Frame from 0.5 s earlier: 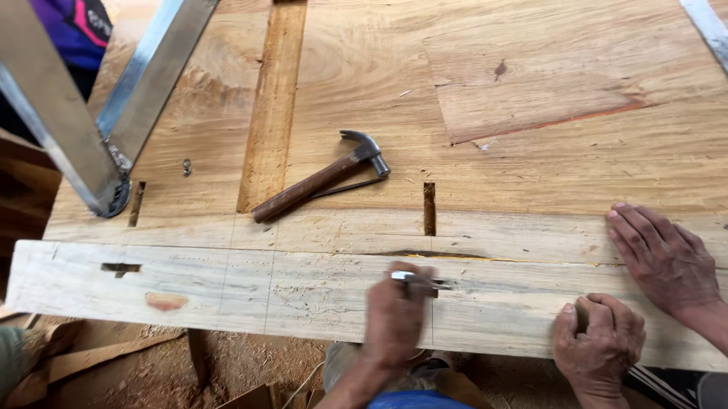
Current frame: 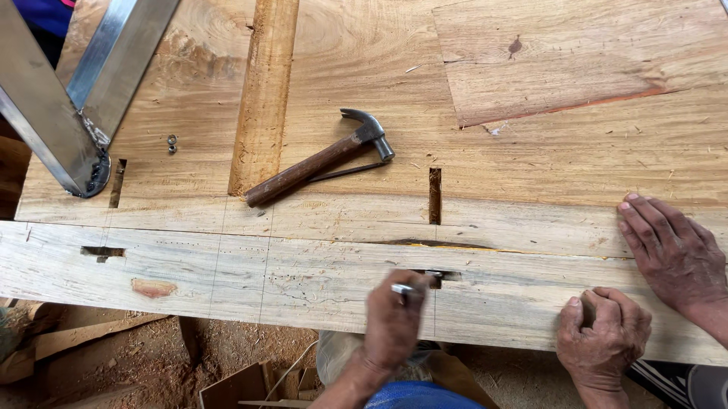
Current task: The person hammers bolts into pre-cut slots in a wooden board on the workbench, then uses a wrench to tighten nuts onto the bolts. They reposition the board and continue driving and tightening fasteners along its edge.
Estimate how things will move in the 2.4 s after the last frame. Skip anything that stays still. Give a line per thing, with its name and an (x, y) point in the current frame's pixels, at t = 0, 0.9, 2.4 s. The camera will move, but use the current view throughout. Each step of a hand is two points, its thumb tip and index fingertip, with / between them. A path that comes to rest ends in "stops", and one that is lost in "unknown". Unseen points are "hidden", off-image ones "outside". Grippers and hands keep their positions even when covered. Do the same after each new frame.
silver metal wrench: (411, 286) (397, 280) (475, 282)
left hand: (411, 272)/(415, 278) (389, 274)/(392, 274) (491, 281)/(476, 291)

